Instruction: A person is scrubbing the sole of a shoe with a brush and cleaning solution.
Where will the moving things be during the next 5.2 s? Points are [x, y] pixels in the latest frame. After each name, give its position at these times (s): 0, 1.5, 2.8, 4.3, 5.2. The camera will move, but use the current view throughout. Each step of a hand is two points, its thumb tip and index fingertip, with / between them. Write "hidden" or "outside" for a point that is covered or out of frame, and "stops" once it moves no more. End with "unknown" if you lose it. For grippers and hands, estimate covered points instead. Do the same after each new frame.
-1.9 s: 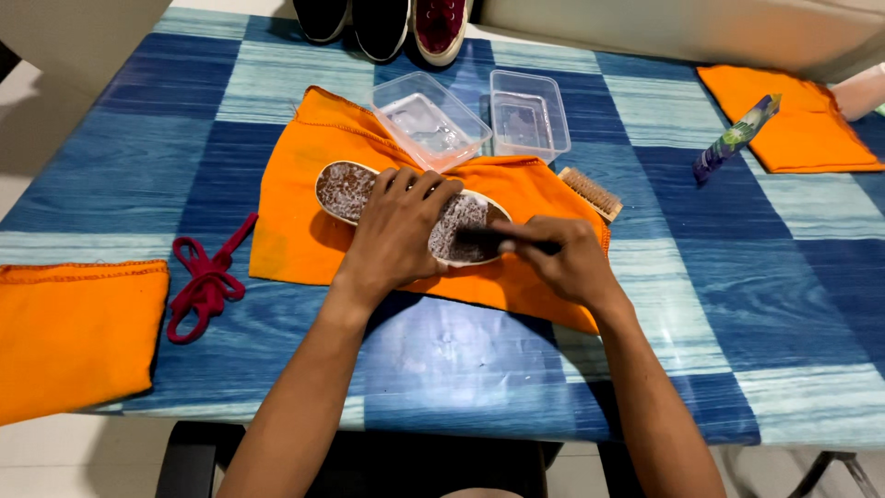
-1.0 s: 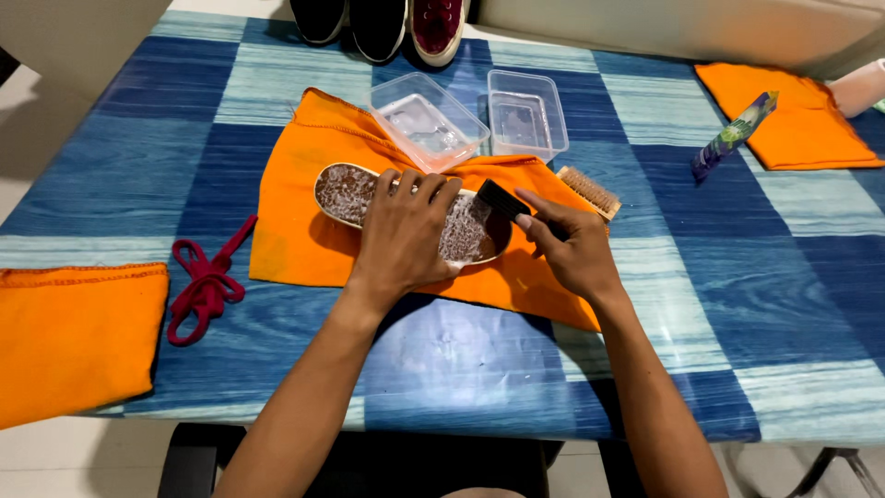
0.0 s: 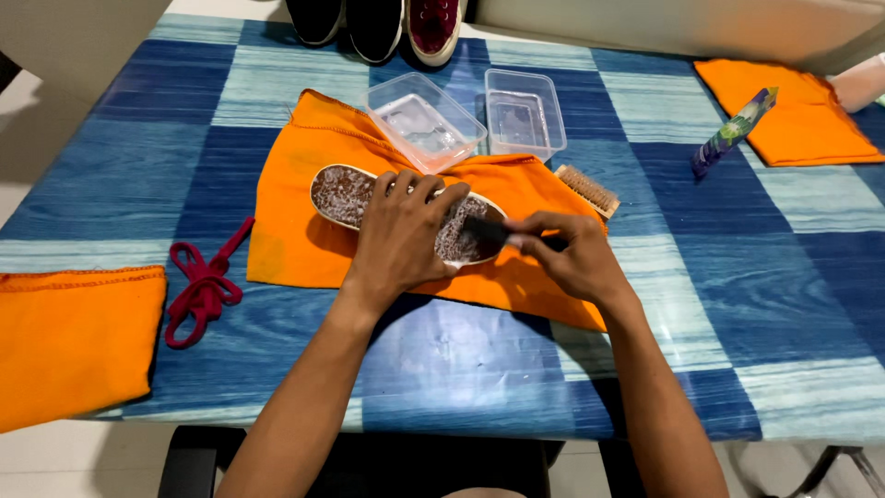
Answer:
black scrubbing brush: [512, 235] [520, 235] [512, 259] [519, 232] [511, 236]
right hand: [510, 238]/[506, 230] [520, 242]/[515, 227] [511, 263]/[501, 249] [520, 234]/[508, 221] [508, 237]/[500, 224]

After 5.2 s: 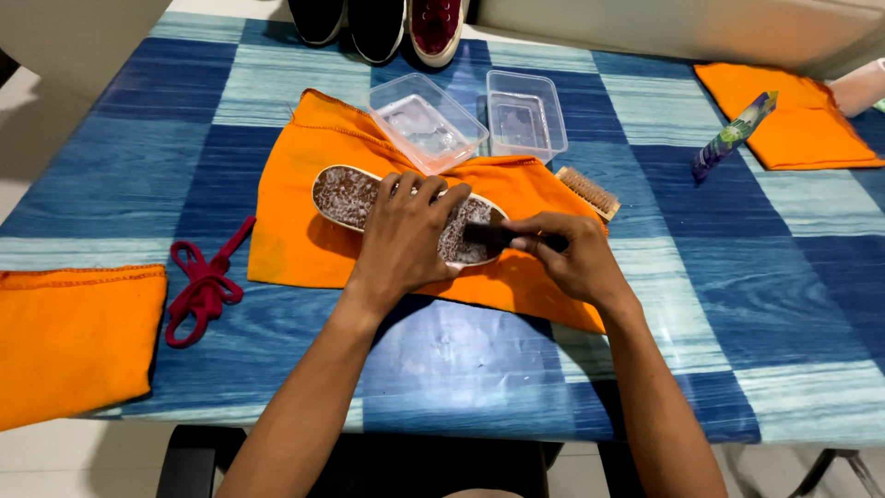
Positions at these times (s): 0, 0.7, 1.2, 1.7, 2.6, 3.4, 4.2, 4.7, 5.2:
black scrubbing brush: [513, 238] [501, 253] [496, 247] [520, 218] [512, 226] [525, 220] stops
right hand: [510, 239]/[502, 226] [500, 256]/[490, 240] [495, 253]/[485, 235] [522, 226]/[516, 203] [515, 234]/[505, 212] [530, 228]/[523, 208] [516, 238]/[516, 212] stops

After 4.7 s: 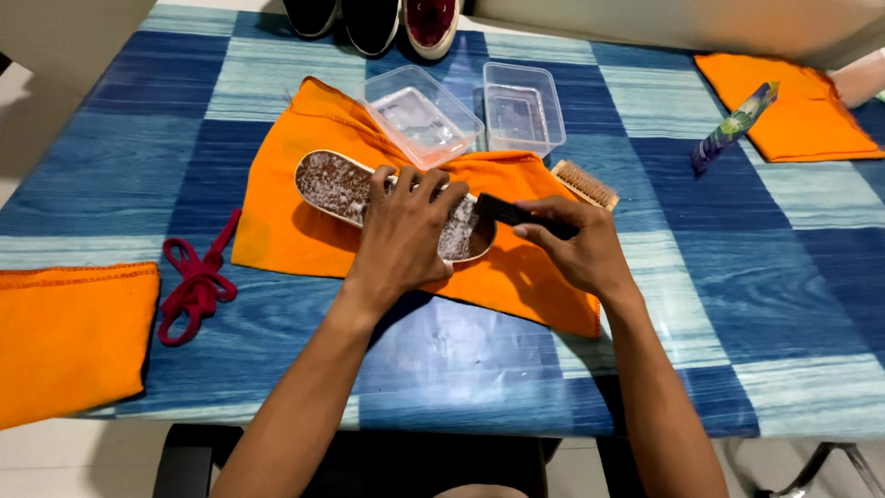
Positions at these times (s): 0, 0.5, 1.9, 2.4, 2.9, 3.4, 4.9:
black scrubbing brush: [523, 219] [519, 219] [520, 222] [515, 246] [514, 248] [515, 221] [498, 246]
right hand: [514, 231]/[513, 206] [509, 230]/[509, 206] [509, 230]/[511, 210] [510, 259]/[504, 239] [507, 263]/[501, 243] [505, 233]/[504, 210] [489, 260]/[484, 238]

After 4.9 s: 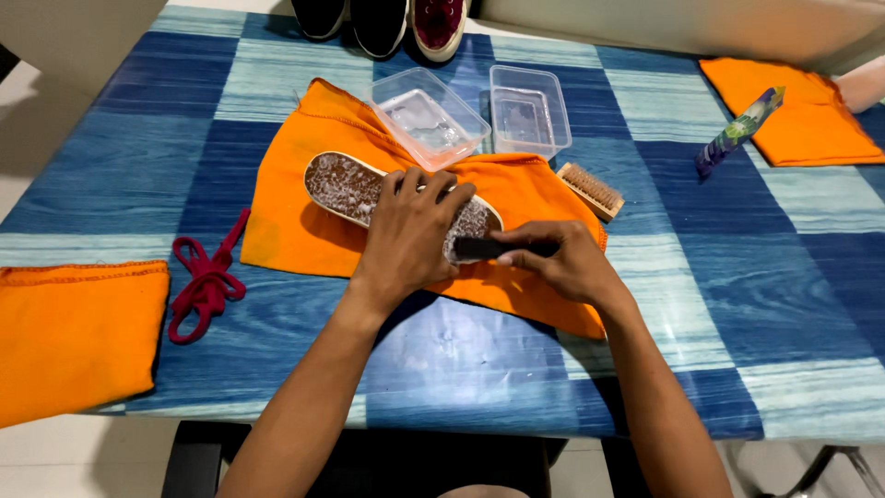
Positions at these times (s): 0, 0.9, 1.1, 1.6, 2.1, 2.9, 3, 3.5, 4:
black scrubbing brush: [503, 248] [528, 228] [523, 243] [526, 244] [527, 244] [521, 232] [530, 216] [518, 217] [526, 227]
right hand: [494, 261]/[490, 239] [521, 236]/[518, 216] [518, 254]/[513, 232] [524, 249]/[517, 235] [524, 247]/[517, 232] [516, 236]/[511, 221] [526, 218]/[521, 200] [513, 221]/[511, 204] [524, 233]/[521, 217]

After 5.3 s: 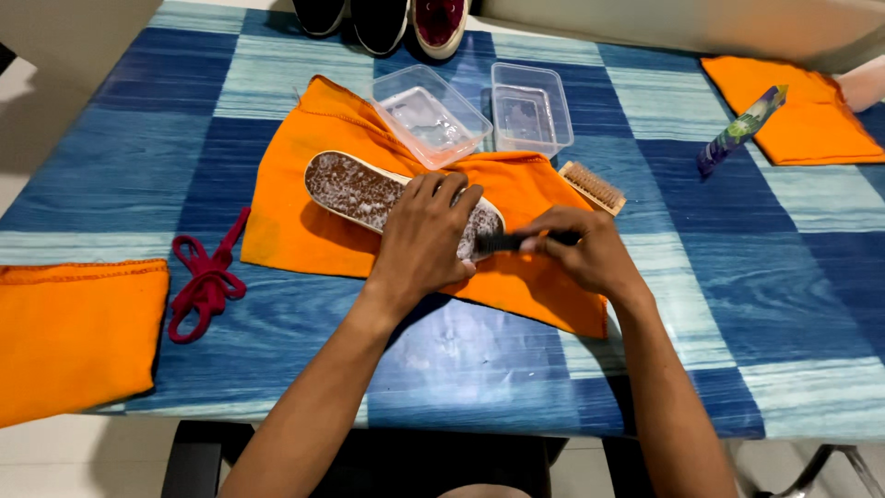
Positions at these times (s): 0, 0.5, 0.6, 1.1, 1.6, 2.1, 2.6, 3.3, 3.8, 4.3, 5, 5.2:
black scrubbing brush: [524, 241] [523, 247] [532, 223] [522, 231] [511, 245] [539, 223] [540, 232] [542, 239] [548, 229] [550, 229] [540, 241] [546, 226]
right hand: [522, 246]/[517, 233] [521, 252]/[514, 239] [528, 228]/[524, 212] [517, 236]/[512, 220] [506, 254]/[500, 239] [533, 230]/[529, 214] [536, 236]/[533, 223] [537, 245]/[531, 232] [546, 235]/[541, 224] [548, 232]/[544, 218] [538, 246]/[530, 236] [545, 231]/[539, 219]

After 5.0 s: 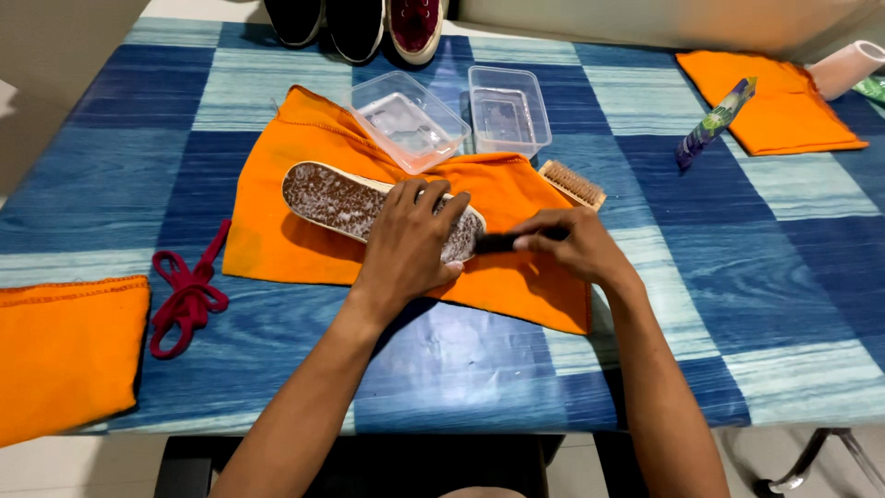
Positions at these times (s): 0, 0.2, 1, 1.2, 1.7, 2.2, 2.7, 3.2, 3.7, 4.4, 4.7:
black scrubbing brush: [521, 239] [526, 224] [514, 247] [524, 235] [506, 248] [519, 234] [519, 236] [488, 248] [512, 225] [487, 252] [499, 242]
right hand: [520, 244]/[510, 234] [525, 229]/[519, 217] [510, 252]/[504, 240] [523, 242]/[519, 229] [502, 252]/[496, 242] [517, 238]/[510, 227] [517, 241]/[510, 229] [484, 250]/[478, 238] [509, 227]/[507, 211] [488, 254]/[493, 245] [495, 248]/[500, 239]

